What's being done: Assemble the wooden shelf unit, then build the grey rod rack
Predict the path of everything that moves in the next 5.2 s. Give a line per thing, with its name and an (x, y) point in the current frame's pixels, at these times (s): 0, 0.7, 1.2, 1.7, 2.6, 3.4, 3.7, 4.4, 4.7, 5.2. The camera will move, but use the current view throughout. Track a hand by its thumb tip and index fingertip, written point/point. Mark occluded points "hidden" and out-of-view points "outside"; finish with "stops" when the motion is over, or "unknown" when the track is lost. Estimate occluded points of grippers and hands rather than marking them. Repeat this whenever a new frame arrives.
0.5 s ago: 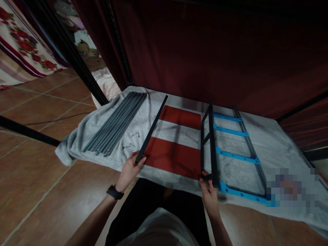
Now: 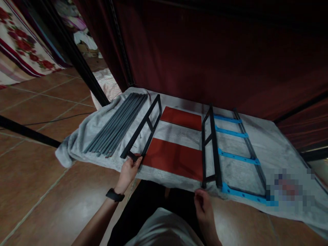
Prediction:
black metal side frame: (148, 126) (148, 126) (149, 125) (150, 129) (149, 127) (142, 130) (142, 131) (138, 131) stops
large red-brown wooden board: (173, 159) (172, 158) (173, 160) (175, 171) (173, 173) (169, 174) (169, 175) (162, 178) stops
left hand: (143, 157)/(142, 156) (143, 158)/(142, 157) (144, 159)/(143, 156) (143, 164)/(142, 155) (141, 162)/(142, 151) (125, 149)/(129, 146) (130, 147)/(134, 148) (124, 155)/(127, 156) (122, 153)/(125, 154) (128, 155)/(132, 154)
right hand: (197, 194)/(196, 188) (180, 148)/(182, 148) (183, 154)/(184, 150) (182, 173)/(183, 171) (158, 167)/(152, 153) (144, 163)/(133, 150) (145, 163)/(134, 150) (144, 163)/(132, 150) (143, 163)/(132, 149) (144, 162)/(140, 146)

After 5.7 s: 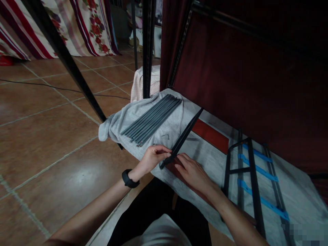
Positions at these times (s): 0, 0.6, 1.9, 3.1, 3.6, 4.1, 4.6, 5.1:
large red-brown wooden board: (200, 190) (204, 191) (203, 192) (205, 194) stops
small metal screw: (171, 152) (176, 154) hidden (184, 159) stops
left hand: (172, 155)/(171, 154) (171, 155)/(172, 148) (161, 163)/(165, 166) (167, 166)/(167, 164) (169, 164)/(168, 163) (168, 164)/(167, 163) (167, 163)/(167, 162) (168, 163)/(165, 165)
right hand: (177, 165)/(173, 162) (176, 165)/(173, 160) (178, 166)/(175, 147) (183, 166)/(177, 150) stops

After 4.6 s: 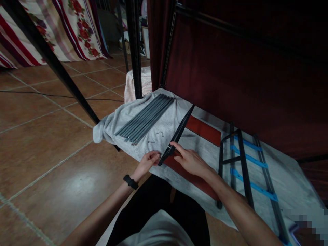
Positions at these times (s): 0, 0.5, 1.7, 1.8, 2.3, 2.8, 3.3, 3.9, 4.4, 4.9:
left hand: (161, 158)/(161, 158) (162, 157)/(160, 160) (162, 158)/(161, 161) (162, 159)/(161, 161) (162, 161)/(162, 160) (163, 150)/(163, 152) (169, 150)/(168, 150) stops

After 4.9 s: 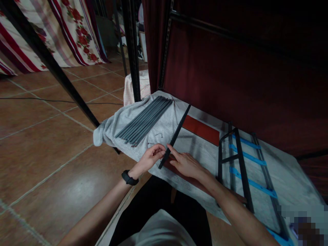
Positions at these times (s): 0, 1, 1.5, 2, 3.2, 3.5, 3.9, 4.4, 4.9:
left hand: (166, 152)/(165, 152) (166, 153)/(165, 154) (166, 153)/(165, 154) (166, 154)/(165, 155) (163, 162)/(162, 164) stops

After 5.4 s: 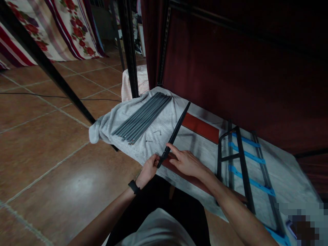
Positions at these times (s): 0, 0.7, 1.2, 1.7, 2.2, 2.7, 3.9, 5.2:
black metal side frame: (233, 158) (233, 158) (233, 158) (233, 158) (233, 159) (231, 158) (226, 157) (227, 157)
large red-brown wooden board: (195, 180) (196, 181) (202, 179) (201, 174) (200, 173) (202, 175) (205, 175) (202, 174)
left hand: (158, 163)/(160, 163) (166, 151)/(163, 155) (164, 150)/(165, 143) (225, 196)/(236, 187) (233, 194)/(250, 191) (240, 199)/(250, 196) (238, 195)/(248, 191) (240, 197)/(249, 193)
right hand: (172, 160)/(166, 145) (171, 161)/(165, 145) (175, 165)/(175, 144) (269, 208)/(261, 192) (242, 207)/(239, 190) (239, 205)/(238, 194) (228, 196)/(224, 195) (229, 192)/(221, 193)

